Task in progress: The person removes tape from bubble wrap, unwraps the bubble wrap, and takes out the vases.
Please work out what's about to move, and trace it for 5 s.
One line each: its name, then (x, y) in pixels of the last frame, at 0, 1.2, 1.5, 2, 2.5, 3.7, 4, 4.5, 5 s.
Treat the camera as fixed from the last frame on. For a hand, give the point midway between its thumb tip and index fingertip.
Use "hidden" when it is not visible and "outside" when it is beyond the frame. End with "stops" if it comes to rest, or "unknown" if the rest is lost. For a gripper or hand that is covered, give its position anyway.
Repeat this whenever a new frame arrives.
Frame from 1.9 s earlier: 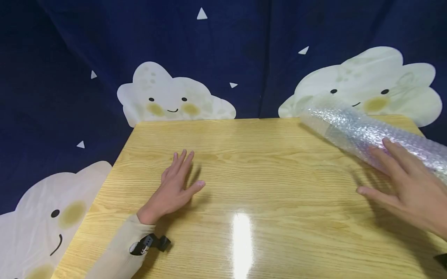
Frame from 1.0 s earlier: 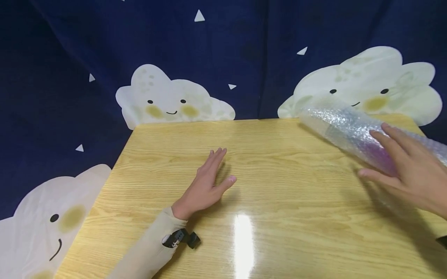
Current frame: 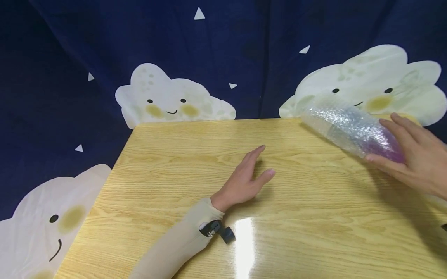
left hand: (271, 157) (296, 151) (299, 147) (304, 145) (312, 142) (337, 142) (344, 143) (354, 143) (360, 143)
right hand: (376, 137) (382, 129) (384, 126) (390, 123) (388, 122) (386, 121) (384, 123) (387, 125) (392, 127)

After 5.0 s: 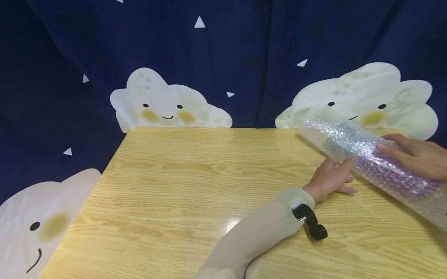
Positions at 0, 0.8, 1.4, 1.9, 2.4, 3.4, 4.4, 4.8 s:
right hand: (386, 142) (386, 142) (385, 144) (383, 145) (383, 144) (381, 146) (373, 149) (371, 152)

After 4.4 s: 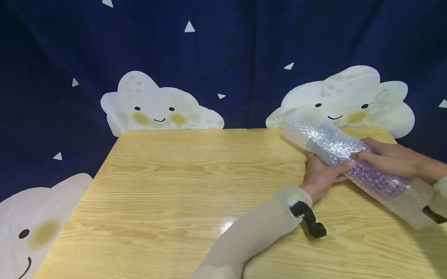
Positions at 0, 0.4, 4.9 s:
purple vase in bubble wrap: (360, 160) (357, 163) (312, 189)
left hand: (339, 155) (334, 157) (299, 174)
right hand: (357, 146) (354, 148) (320, 177)

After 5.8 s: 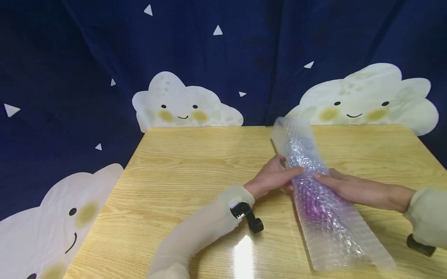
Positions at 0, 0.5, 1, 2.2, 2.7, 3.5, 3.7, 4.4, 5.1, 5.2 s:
purple vase in bubble wrap: (314, 183) (302, 182) (294, 182) (281, 182) stops
left hand: (297, 165) (289, 162) (284, 160) (274, 159) (271, 159) (268, 157) (265, 151) (278, 158) stops
right hand: (321, 172) (312, 172) (308, 172) (294, 173) stops

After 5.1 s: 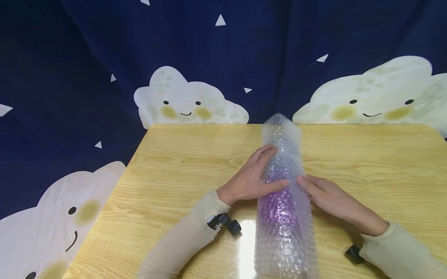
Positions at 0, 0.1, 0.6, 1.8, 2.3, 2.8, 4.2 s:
right hand: (299, 177) (299, 177) (297, 177) (299, 174) (300, 174) (303, 172) (310, 169)

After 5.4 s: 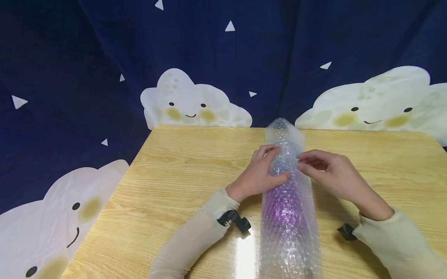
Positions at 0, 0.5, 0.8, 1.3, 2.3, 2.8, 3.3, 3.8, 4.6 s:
right hand: (300, 162) (293, 157) (291, 156) stops

